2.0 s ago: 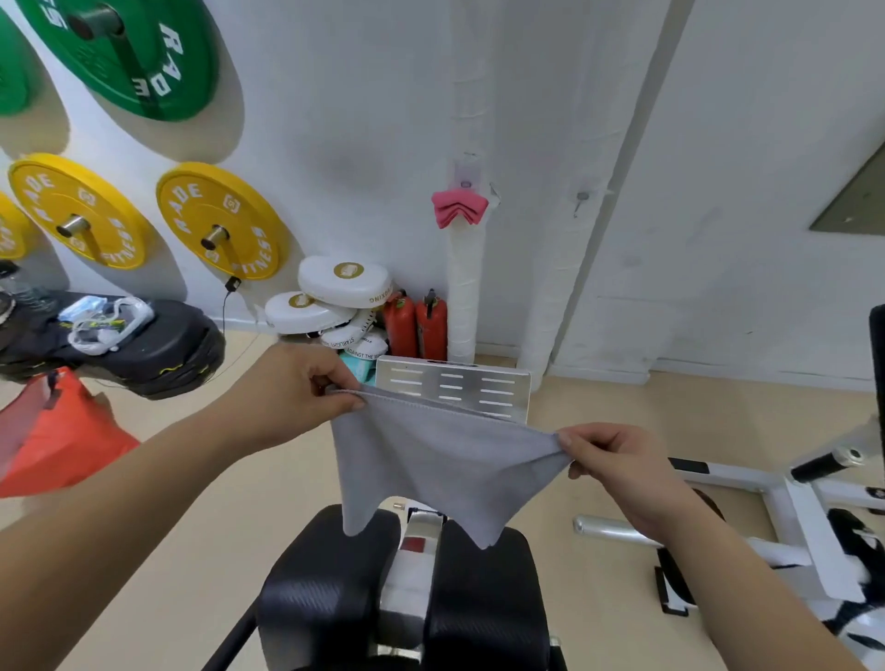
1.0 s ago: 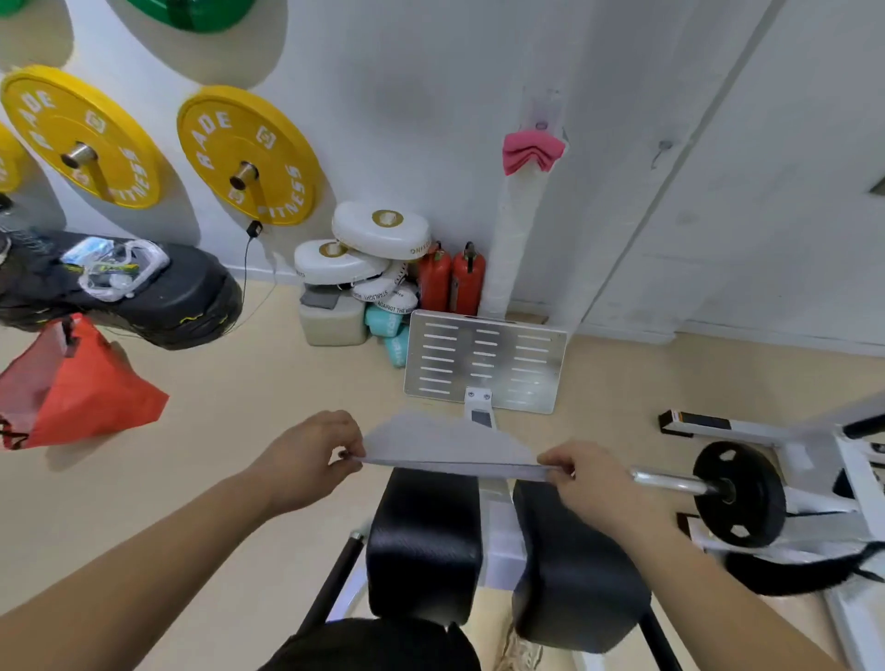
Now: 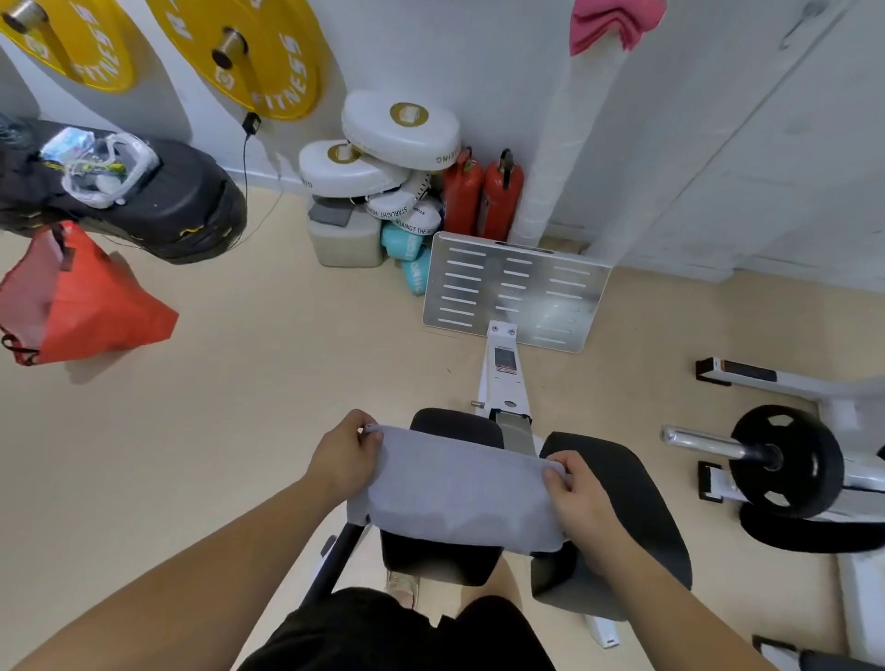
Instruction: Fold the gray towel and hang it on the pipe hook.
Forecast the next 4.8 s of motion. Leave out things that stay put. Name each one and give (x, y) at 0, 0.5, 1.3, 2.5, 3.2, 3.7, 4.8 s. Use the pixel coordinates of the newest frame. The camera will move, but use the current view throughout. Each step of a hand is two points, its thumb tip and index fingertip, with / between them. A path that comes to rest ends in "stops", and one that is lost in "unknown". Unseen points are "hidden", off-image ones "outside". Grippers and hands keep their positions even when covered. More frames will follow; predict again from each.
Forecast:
gray towel: (459, 491) (449, 484) (436, 497) (424, 492) (430, 489) (413, 484) (453, 490)
left hand: (372, 430)/(376, 434) (390, 449)/(383, 485) (363, 494)/(353, 502) (350, 513)/(355, 524) (379, 488)/(380, 512) (352, 487)/(346, 469) (423, 475)/(412, 443)
right hand: (547, 471)/(540, 470) (506, 468)/(514, 444) (505, 488)/(517, 472) (476, 483)/(485, 458) (442, 501)/(433, 473) (425, 513)/(417, 481) (477, 499)/(476, 476)

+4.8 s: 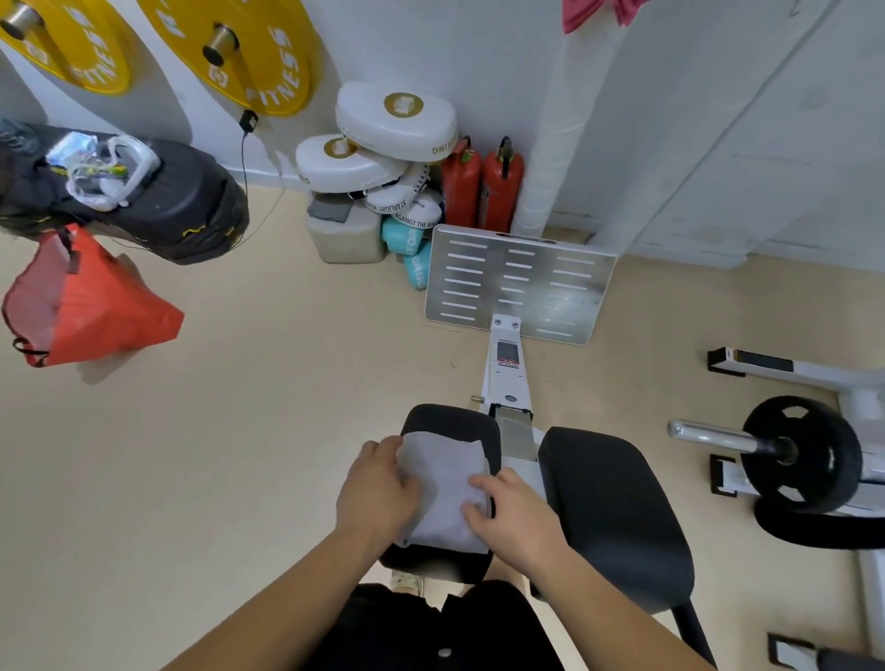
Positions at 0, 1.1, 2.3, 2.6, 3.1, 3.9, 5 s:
gray towel: (442, 490) (471, 496) (513, 653) outside outside outside outside
left hand: (410, 475)/(401, 441) (473, 498)/(467, 452) outside/(511, 592) outside outside outside outside
right hand: (466, 498)/(467, 475) (506, 527)/(495, 466) (522, 651)/(557, 553) outside outside (51, 277)/(26, 231) outside

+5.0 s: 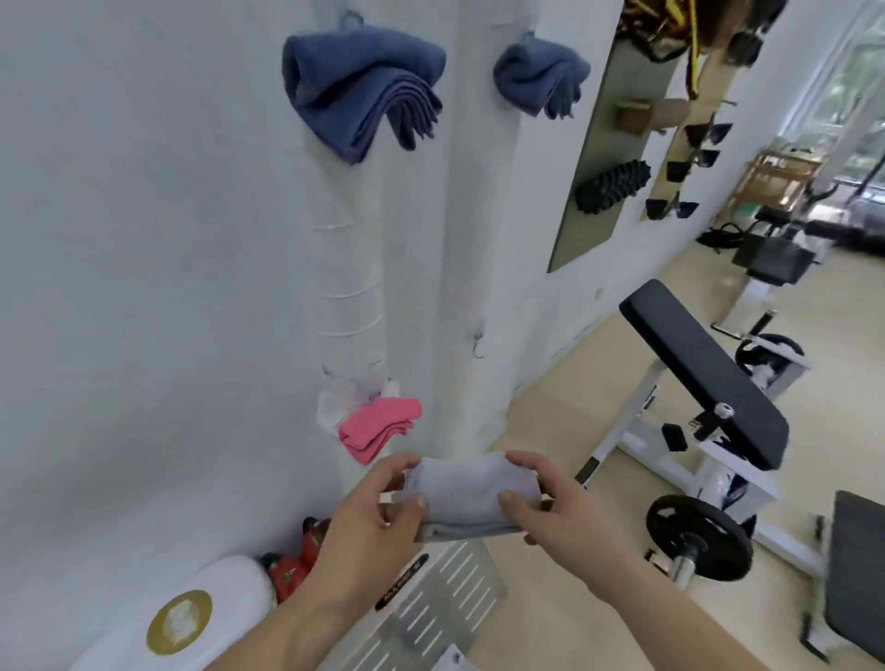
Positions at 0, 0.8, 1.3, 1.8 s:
gray towel: (467, 495) (511, 331) (487, 348) (488, 353)
left hand: (421, 498)/(427, 463) (489, 337)/(485, 322) (469, 348)/(469, 336) (474, 361)/(484, 354)
right hand: (503, 492)/(503, 455) (528, 332)/(527, 317) (495, 340)/(495, 333) (490, 342)/(500, 355)

